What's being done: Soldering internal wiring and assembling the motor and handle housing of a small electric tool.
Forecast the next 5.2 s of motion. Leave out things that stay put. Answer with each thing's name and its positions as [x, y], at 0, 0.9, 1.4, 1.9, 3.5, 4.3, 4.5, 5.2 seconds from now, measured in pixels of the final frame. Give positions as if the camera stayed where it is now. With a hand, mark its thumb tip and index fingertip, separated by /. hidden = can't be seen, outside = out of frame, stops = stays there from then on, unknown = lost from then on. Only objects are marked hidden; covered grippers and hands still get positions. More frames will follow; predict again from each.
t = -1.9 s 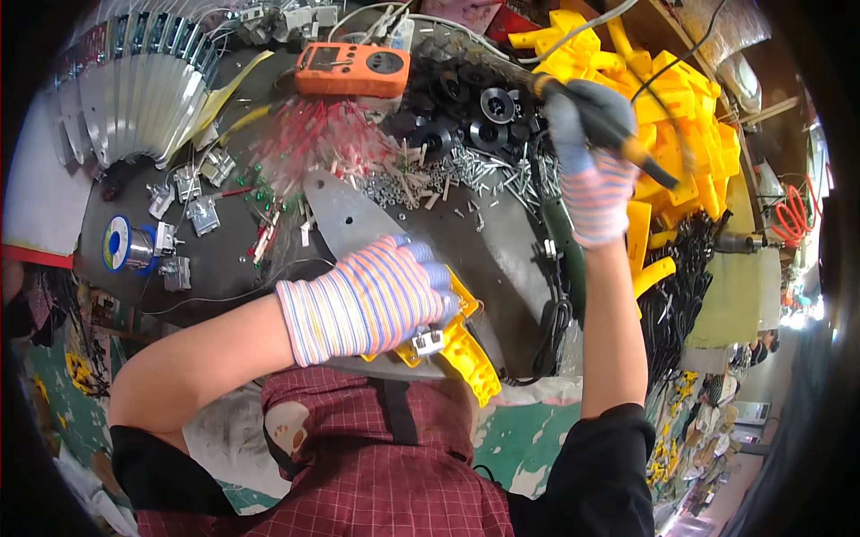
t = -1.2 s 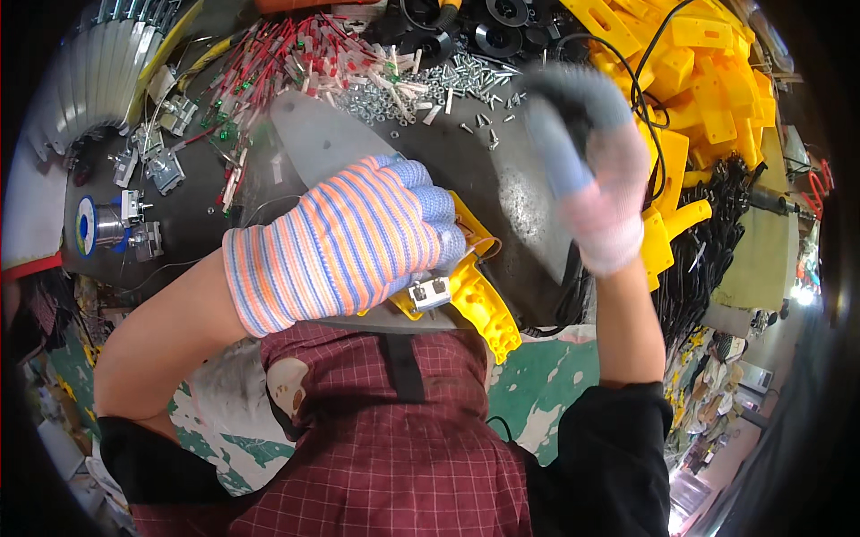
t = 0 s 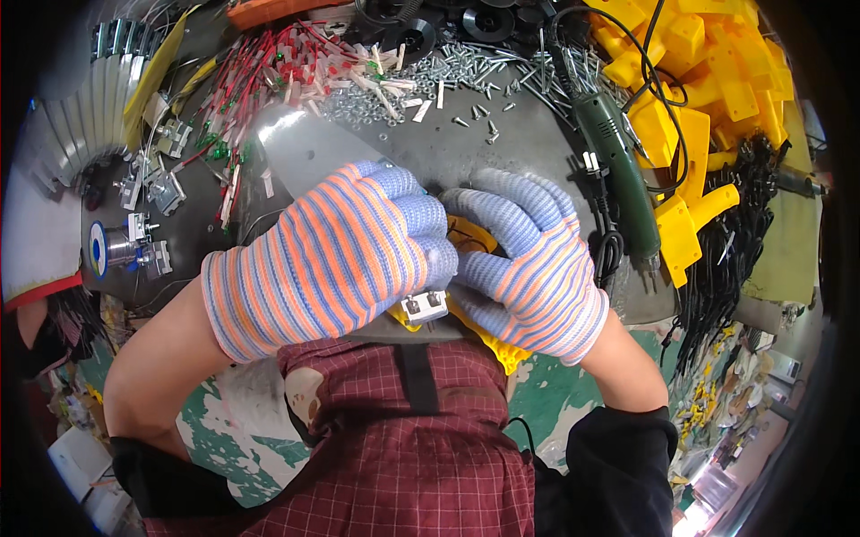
yellow tool housing with metal blade: [460, 244] [420, 248] [423, 253] [424, 246] [427, 248] [439, 251] [422, 264] [416, 255]
small metal thermostat switch: [426, 306] [430, 299] [440, 294] [438, 299] [431, 300] [423, 310] [423, 309] [431, 298]
left hand: [407, 282]/[429, 271] [430, 322]/[404, 286] [435, 318]/[417, 284] [436, 316]/[417, 289] [428, 310]/[416, 294] [403, 250]/[410, 233] [387, 270]/[389, 255] [422, 309]/[411, 294]
right hand: [463, 293]/[459, 263] [460, 275]/[444, 250] [465, 271]/[460, 254] [438, 270]/[459, 253] [448, 303]/[454, 281] [420, 324]/[453, 297] [451, 280]/[457, 251] [440, 257]/[430, 235]

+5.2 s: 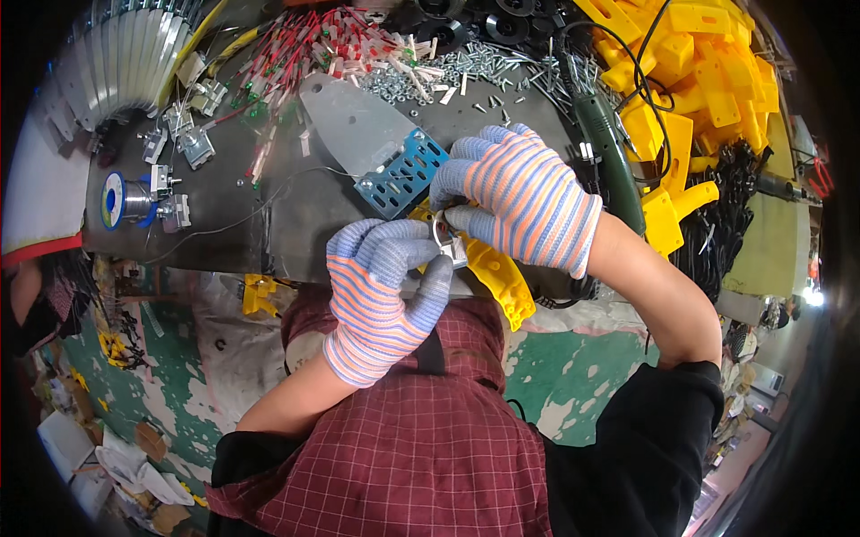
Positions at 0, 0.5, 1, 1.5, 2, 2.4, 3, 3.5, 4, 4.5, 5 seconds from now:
yellow tool housing with metal blade: [438, 215] [430, 215] [435, 215] [442, 208] [434, 206] [442, 205] [438, 203] [440, 222] [375, 240] [369, 232] [376, 228]
small metal thermostat switch: [451, 251] [449, 256] [453, 255] [454, 254] [453, 251] [455, 253] [437, 258] [445, 248] [394, 268] [392, 268] [387, 271]
bundled black power cord: [586, 285] hidden hidden hidden hidden hidden hidden [595, 246] [597, 237] [565, 243] [542, 250]
left hand: [439, 264]/[434, 247] [443, 265]/[422, 251] [445, 273]/[426, 251] [446, 272]/[432, 252] [446, 269]/[431, 250] [442, 271]/[436, 257] [438, 265]/[431, 251] [384, 208]/[457, 158] [322, 288]/[355, 199] [318, 277]/[352, 257] [310, 278]/[360, 233]
right hand: [458, 218]/[450, 200] [464, 239]/[447, 223] [435, 226]/[452, 197] [461, 236]/[466, 221] [442, 226]/[457, 209] [455, 237]/[464, 224] [452, 247]/[449, 230] [537, 307]/[537, 274] [523, 259]/[532, 233] [509, 280]/[510, 255] [371, 292]/[415, 255]

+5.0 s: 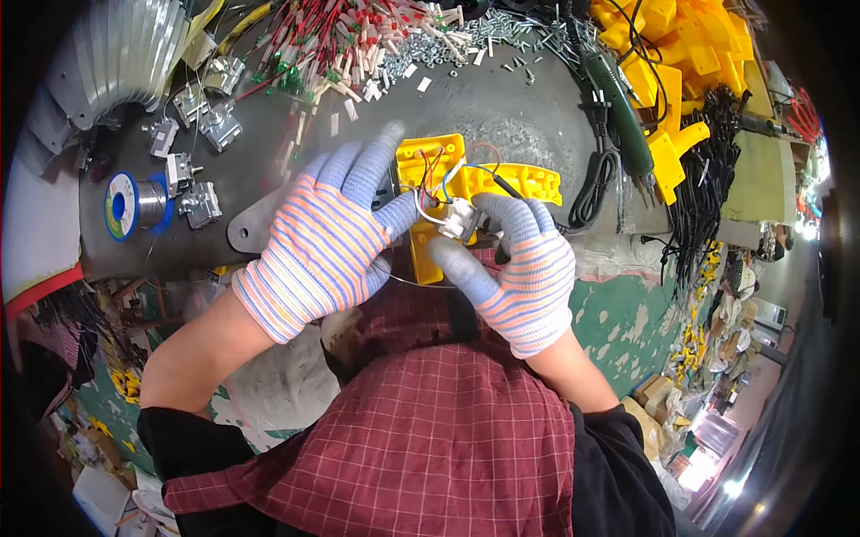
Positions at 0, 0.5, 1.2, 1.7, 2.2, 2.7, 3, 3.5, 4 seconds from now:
small metal thermostat switch: [461, 220] [461, 211] [441, 201] [440, 198] [433, 194] [435, 191] [436, 185] [434, 177] [438, 176]
left hand: [365, 248]/[415, 192] [370, 241]/[402, 193] [372, 233]/[405, 178] [371, 226]/[411, 164] [364, 218]/[400, 158] [358, 222]/[395, 162] [360, 223]/[395, 158] [361, 234]/[387, 157] [414, 220]/[432, 195]
right hand: [446, 245]/[482, 202] [453, 233]/[459, 194] [456, 212]/[463, 191] [446, 223]/[456, 196] [451, 214]/[447, 185] [456, 210]/[446, 187] [460, 207]/[454, 192] [481, 221]/[447, 184] [475, 211]/[461, 184]

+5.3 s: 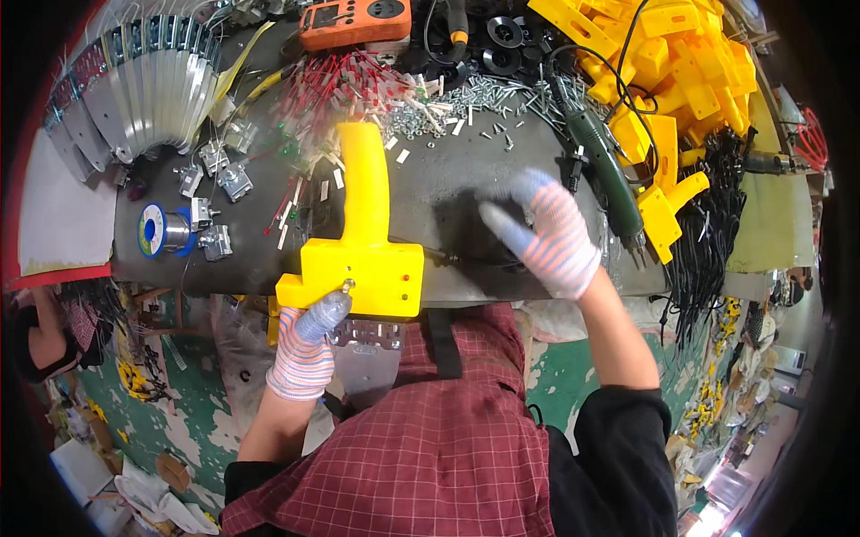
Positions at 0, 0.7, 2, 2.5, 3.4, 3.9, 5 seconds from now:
yellow tool housing with metal blade: [360, 275] [329, 280] [331, 275] [330, 278] [345, 268] [351, 266] [401, 264]
dark green electric screwdriver: [603, 170] [603, 170] [603, 170] [603, 170] [603, 170] [603, 170] [635, 315]
small silver screw: hidden hidden hidden [409, 153] [644, 275] [639, 268] [421, 284]
left hand: [340, 300]/[339, 265] [314, 305]/[307, 269] [314, 301]/[308, 267] [315, 301]/[309, 268] [305, 291]/[305, 256] [314, 290]/[312, 255] [395, 280]/[393, 255]
right hand: [486, 214]/[486, 200] [398, 151]/[398, 140] [395, 164]/[388, 155] [428, 160]/[423, 147] [644, 280]/[649, 280] [641, 269]/[644, 270] [668, 330]/[669, 263]

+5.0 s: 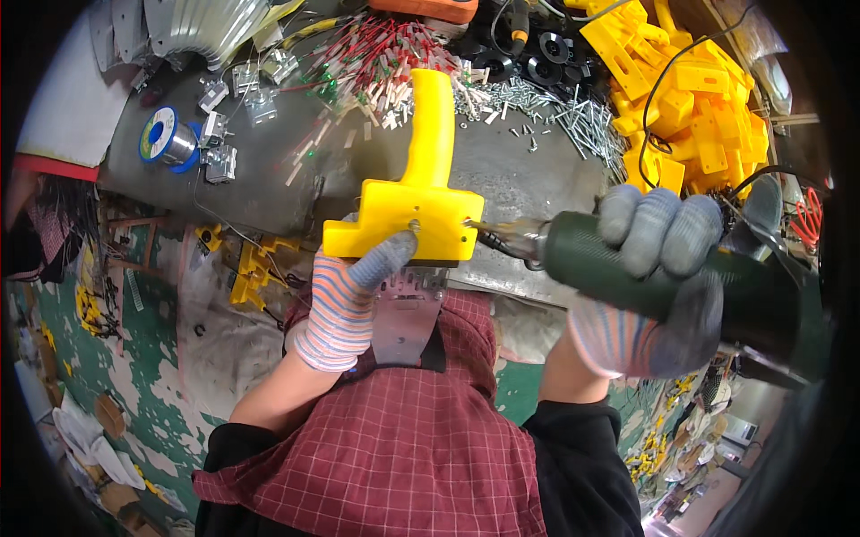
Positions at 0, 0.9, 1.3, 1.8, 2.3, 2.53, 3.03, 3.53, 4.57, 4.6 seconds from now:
yellow tool housing with metal blade: [419, 222] [440, 220] [440, 213] stops
dark green electric screwdriver: [665, 279] [583, 303] [640, 315] [656, 309] [637, 320] [608, 316] [587, 318] [601, 317] [616, 302] [615, 302]
small silver screw: [468, 223] [410, 207] hidden hidden hidden hidden hidden hidden hidden hidden
small silver screw: hidden hidden hidden hidden [389, 229] [414, 245] [416, 248] [421, 254] stops
left hand: [403, 240]/[404, 218] [439, 243]/[427, 220] [414, 234]/[371, 180] [399, 127]/[397, 112] [380, 226]/[396, 211] [385, 242]/[416, 223] [392, 246]/[431, 230] [405, 248]/[434, 239] [412, 268]/[431, 242] [412, 269]/[431, 243]
right hand: [696, 290]/[693, 241] [651, 361]/[616, 255] [634, 416]/[707, 248] [682, 377]/[709, 246] [695, 391]/[739, 228] [665, 394]/[725, 214] [637, 435]/[737, 265] [670, 404]/[733, 218] [695, 358]/[724, 178] [694, 361]/[724, 179]

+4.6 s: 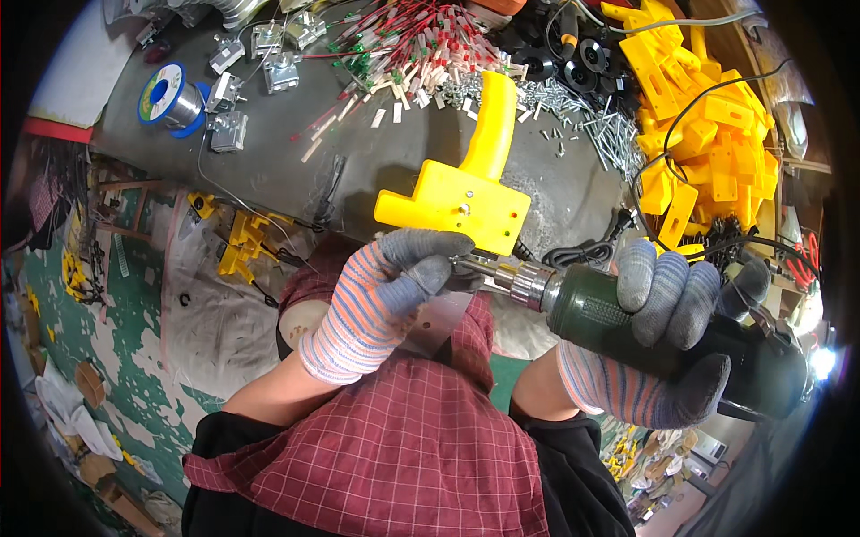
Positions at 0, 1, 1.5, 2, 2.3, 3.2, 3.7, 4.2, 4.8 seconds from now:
small metal thermostat switch: hidden hidden hidden hidden hidden hidden [452, 191] [457, 211] [461, 212]
bundled black power cord: [580, 254] [580, 254] [580, 254] [580, 254] [583, 255] [588, 256] [604, 231] [574, 215] [574, 215]
dark green electric screwdriver: [668, 338] [667, 341] [644, 327] [633, 365] [651, 345] [652, 286] [644, 227] [648, 237] [648, 237]
small silver screw: [453, 258] [456, 250] [461, 224] [481, 238] [490, 235] hidden hidden hidden hidden
left hand: [440, 268]/[461, 242] [436, 258]/[450, 237] [386, 215]/[363, 179] [453, 227]/[421, 213] [456, 224]/[418, 209] [430, 210]/[392, 188] [413, 248]/[435, 246] [409, 255]/[424, 160] [404, 250]/[427, 166]
right hand: [715, 393]/[764, 237] [716, 402]/[740, 288] [668, 366]/[636, 302] [634, 409]/[633, 341] [635, 367]/[689, 290] [658, 279]/[660, 266] [624, 245]/[663, 220] [581, 257]/[598, 240] [446, 283]/[441, 264]

